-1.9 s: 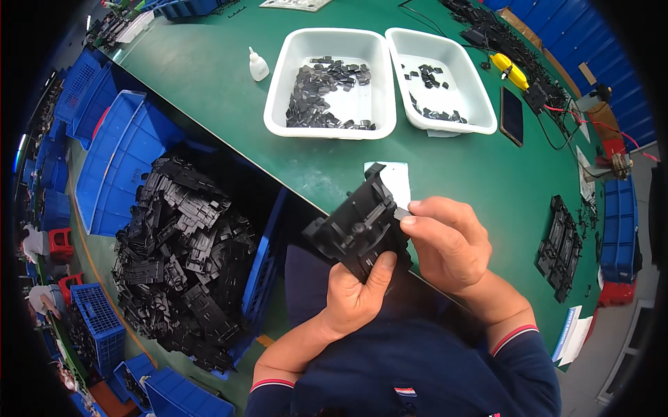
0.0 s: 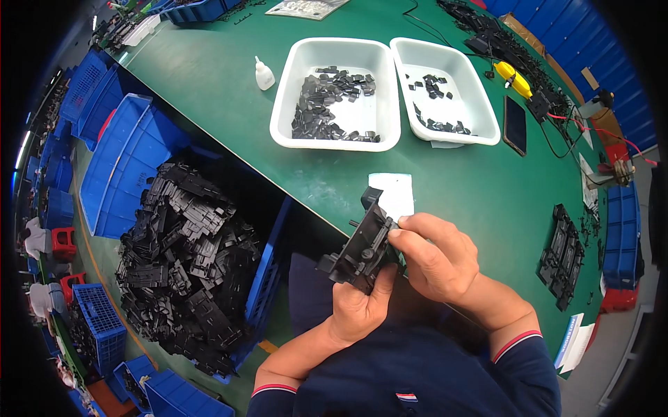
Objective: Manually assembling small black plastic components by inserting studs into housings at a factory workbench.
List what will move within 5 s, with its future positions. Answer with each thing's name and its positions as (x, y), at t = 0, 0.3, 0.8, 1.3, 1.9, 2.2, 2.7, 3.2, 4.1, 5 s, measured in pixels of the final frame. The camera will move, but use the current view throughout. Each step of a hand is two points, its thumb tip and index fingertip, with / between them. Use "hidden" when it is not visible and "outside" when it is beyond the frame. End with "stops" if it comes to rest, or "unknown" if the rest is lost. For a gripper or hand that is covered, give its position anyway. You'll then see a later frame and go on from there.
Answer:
black plastic toy car chassis: (362, 248) (345, 237) (309, 238) (335, 241) (355, 241) (356, 241) (356, 240) (369, 225) (379, 233) (381, 233)
small black plastic tab: (395, 224) (337, 179) (293, 180) (321, 174) (344, 175) (346, 176) (348, 175) (378, 165) (392, 173) (391, 177)
small black plastic tab: hidden hidden hidden (384, 128) (408, 179) (401, 185) (404, 180) (382, 258) (374, 282) (373, 283)
left hand: (392, 266)/(392, 246) (367, 256)/(363, 230) (326, 246)/(328, 222) (346, 243)/(350, 222) (365, 235)/(369, 219) (364, 234)/(369, 218) (366, 234)/(371, 218) (395, 260)/(390, 227) (395, 277)/(395, 257) (392, 278)/(396, 262)
right hand: (409, 241)/(398, 228) (389, 220)/(379, 205) (346, 128)/(342, 124) (389, 129)/(380, 120) (413, 178)/(410, 176) (408, 183)/(404, 178) (415, 184)/(410, 175) (395, 258)/(388, 261) (385, 286)/(377, 289) (387, 289)/(377, 282)

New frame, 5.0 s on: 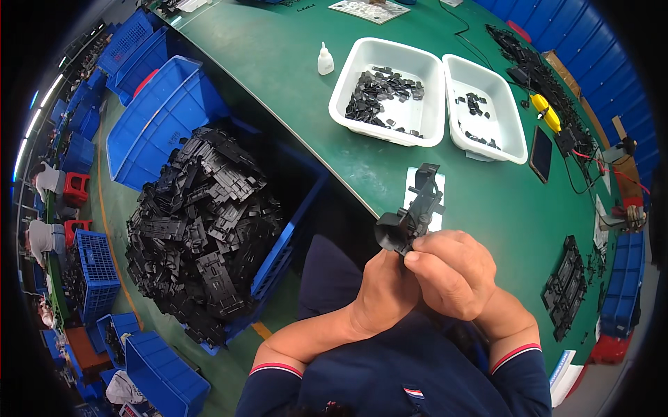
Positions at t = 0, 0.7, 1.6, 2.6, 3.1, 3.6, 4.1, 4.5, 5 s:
black plastic toy car chassis: (413, 217) (384, 224) (382, 237) (386, 234) (385, 233) (374, 219) (375, 213) stops
small black plastic tab: (431, 168) (392, 161) (391, 168) (392, 172) (391, 172) (372, 146) (362, 130) (356, 127) (354, 126)
small black plastic tab: hidden hidden (490, 113) (442, 184) (431, 184) (448, 242) (441, 269) (438, 263) (436, 262)
left hand: (416, 263)/(424, 245) (402, 241)/(403, 213) (391, 235)/(400, 218) (396, 228)/(401, 213) (396, 227)/(401, 213) (385, 213)/(392, 197) (387, 213)/(389, 184) (386, 219)/(387, 183) (391, 230)/(390, 188)
right hand: (417, 262)/(414, 248) (479, 137)/(484, 129) (492, 114)/(486, 113) (447, 185)/(445, 180) (437, 184)/(437, 178) (455, 244)/(453, 240) (444, 273)/(446, 272) (442, 270)/(443, 266) (443, 270)/(440, 263)

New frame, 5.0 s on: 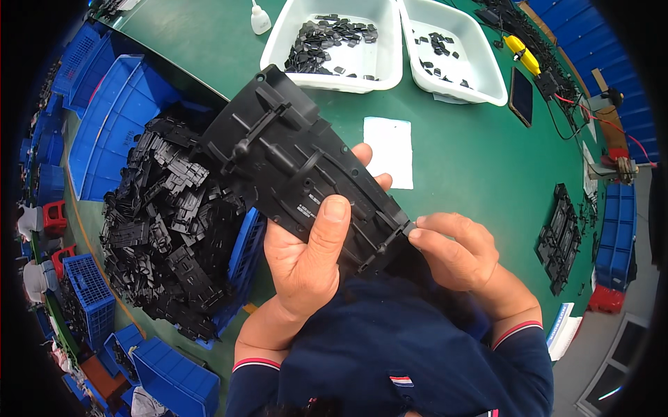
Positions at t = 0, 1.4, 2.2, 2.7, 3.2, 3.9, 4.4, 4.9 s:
black plastic toy car chassis: (311, 179) (328, 184) (336, 194) (343, 194) (334, 186) (318, 171) (312, 159) (318, 152)
small black plastic tab: (272, 75) (313, 114) (322, 122) (332, 125) (315, 115) (283, 99) (260, 81) (275, 72)
small black plastic tab: hidden hidden (440, 109) (403, 136) (397, 136) (405, 226) (394, 241) (390, 238)
left hand: (339, 200)/(334, 144) (338, 185)/(339, 163) (346, 189)/(349, 168) (353, 186)/(358, 169) unknown
right hand: (420, 235)/(414, 230) (436, 75)/(431, 67) (451, 110)/(445, 106) (416, 138)/(407, 132) (408, 135)/(400, 131) (417, 227)/(407, 231) (408, 244)/(398, 248) (402, 244)/(395, 243)

